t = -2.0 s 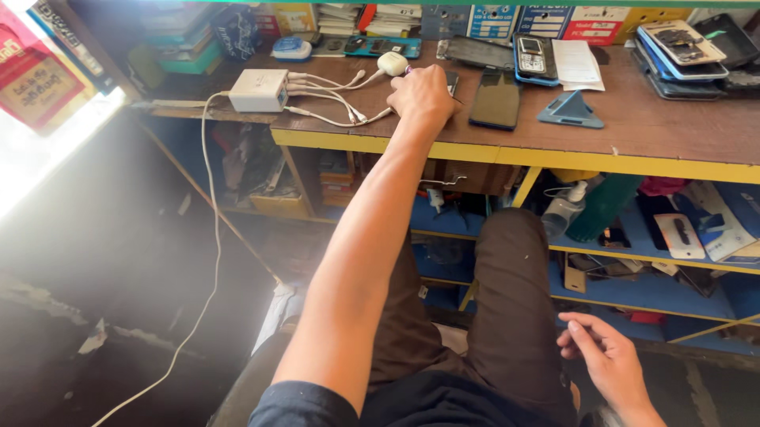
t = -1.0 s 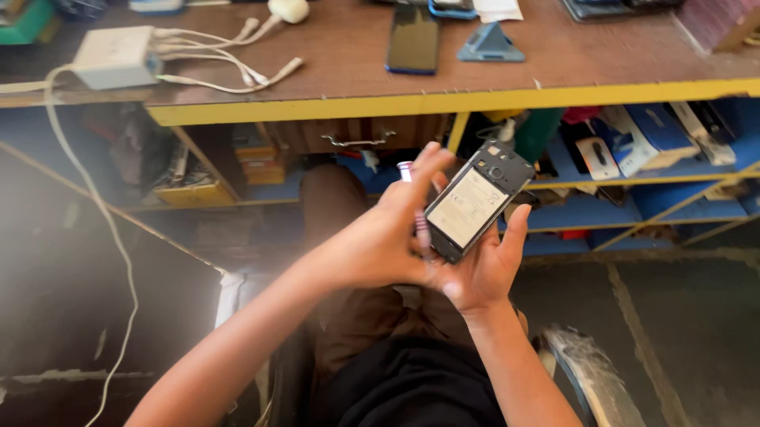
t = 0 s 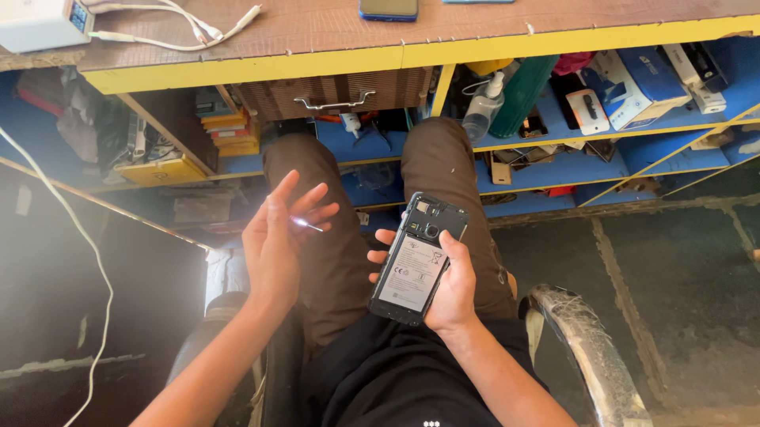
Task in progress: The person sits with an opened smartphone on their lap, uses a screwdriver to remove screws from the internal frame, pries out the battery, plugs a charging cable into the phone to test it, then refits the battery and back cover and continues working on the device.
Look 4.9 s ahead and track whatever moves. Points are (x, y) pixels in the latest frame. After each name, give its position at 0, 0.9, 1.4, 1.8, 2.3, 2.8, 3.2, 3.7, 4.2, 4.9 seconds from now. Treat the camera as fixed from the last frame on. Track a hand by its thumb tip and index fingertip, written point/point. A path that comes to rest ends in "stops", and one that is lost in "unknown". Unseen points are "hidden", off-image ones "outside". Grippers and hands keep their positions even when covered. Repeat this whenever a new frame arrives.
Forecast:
black smartphone with exposed battery: (418, 259) (404, 292) (425, 279) (423, 269) (417, 263) (442, 253) (440, 248) (413, 255) (403, 266) (402, 268)
small purple screwdriver: (299, 222) (328, 231) (336, 187) (335, 183) (330, 193) (365, 197) (364, 204) hidden hidden hidden
left hand: (272, 196)/(292, 172) (375, 246)/(378, 234) (380, 197)/(383, 173) (379, 190)/(385, 170) (369, 199)/(373, 186) (406, 208)/(400, 234) (405, 207)/(404, 223) (380, 199)/(378, 228) (383, 233)/(380, 248) (382, 240)/(390, 235)
right hand: (451, 233)/(399, 222) (426, 261)/(375, 259) (458, 241)/(397, 250) (454, 233)/(396, 244) (446, 236)/(391, 234) (478, 223)/(427, 220) (475, 215)/(434, 200) (433, 224)/(396, 223) (423, 231)/(385, 233) (425, 235)/(388, 237)

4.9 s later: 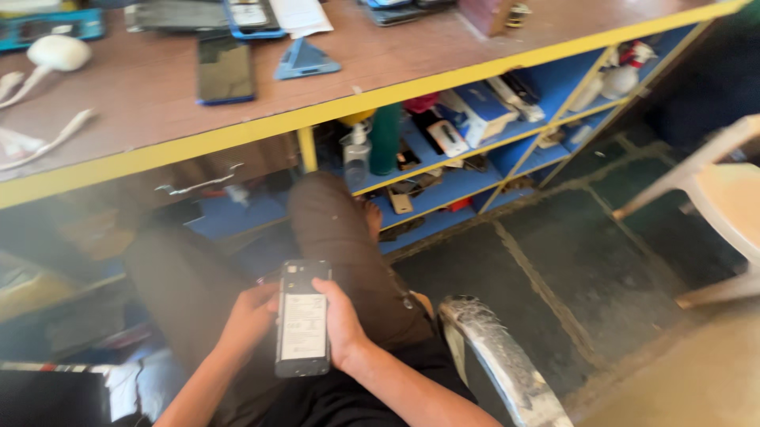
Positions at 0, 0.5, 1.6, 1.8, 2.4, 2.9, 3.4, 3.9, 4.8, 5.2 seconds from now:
black smartphone with exposed battery: (304, 318) (313, 307) (325, 292) (321, 294) (317, 296) (315, 296) (316, 295) (312, 299) (301, 320) (301, 324)
small purple screwdriver: hidden (270, 288) (219, 275) (216, 265) (187, 257) (160, 261) (183, 259) (153, 246) (228, 271) (241, 283)
left hand: (284, 296)/(294, 289) (286, 294)/(300, 290) (224, 265)/(205, 242) (226, 256)/(169, 241) (176, 252)/(184, 240) (172, 237)/(177, 265) (179, 256)/(193, 244) (162, 242)/(175, 233) (237, 289)/(224, 262) (235, 297)/(233, 274)
right hand: (317, 280)/(284, 292) (332, 271)/(295, 286) (347, 261)/(311, 262) (342, 261)/(307, 266) (331, 263)/(299, 267) (325, 264)/(295, 268) (326, 264)/(297, 268) (322, 266)/(293, 272) (301, 293)/(278, 303) (294, 301)/(278, 299)

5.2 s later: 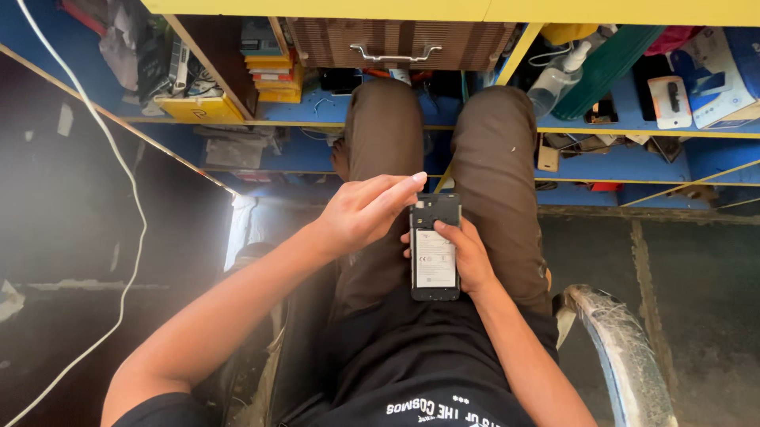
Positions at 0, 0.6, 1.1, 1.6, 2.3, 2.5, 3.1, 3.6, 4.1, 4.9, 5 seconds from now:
black smartphone with exposed battery: (435, 247) (437, 236) (434, 236) (434, 234) (435, 235) (434, 235) (436, 236) (439, 236) (479, 240) stops
small purple screwdriver: (417, 185) (411, 182) (424, 244) (440, 255) (445, 264) (445, 266) (450, 274) (446, 272) (476, 304) (464, 301) (456, 288)
left hand: (401, 197)/(419, 174) (407, 197)/(417, 168) (410, 261)/(429, 239) (419, 268)/(446, 250) (420, 273)/(449, 261) (420, 274)/(447, 262) (422, 279)/(455, 270) (422, 282)/(455, 271) (443, 309)/(482, 304) (439, 303)/(473, 299) (438, 297)/(465, 288)
right hand: (439, 222)/(420, 212) (446, 213)/(426, 208) (447, 210)/(429, 204) (446, 211)/(429, 206) (446, 211)/(429, 206) (446, 211)/(429, 206) (448, 213)/(431, 207) (452, 213)/(431, 209) (505, 217)/(477, 185) (504, 223)/(475, 190) (503, 223)/(474, 191)

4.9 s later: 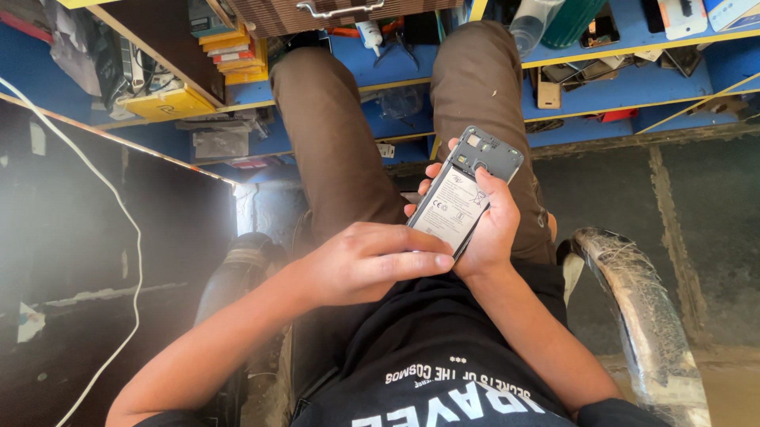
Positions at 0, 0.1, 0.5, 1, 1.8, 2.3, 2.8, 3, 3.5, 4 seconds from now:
small purple screwdriver: (442, 261) (434, 249) (426, 251) (421, 248) (438, 243) (429, 236) (422, 230) (408, 218) hidden hidden
left hand: (420, 266)/(447, 258) (419, 260)/(439, 248) (422, 268)/(453, 263) (424, 270)/(447, 257) (411, 260)/(455, 258) (413, 251)/(452, 245) (410, 247)/(446, 233) (430, 246)/(442, 218) (432, 253)/(435, 212) (431, 246)/(435, 212)
right hand: (486, 171)/(454, 140) (485, 171)/(452, 141) (486, 169)/(457, 140) (480, 168)/(450, 141) (474, 163)/(448, 139) stops

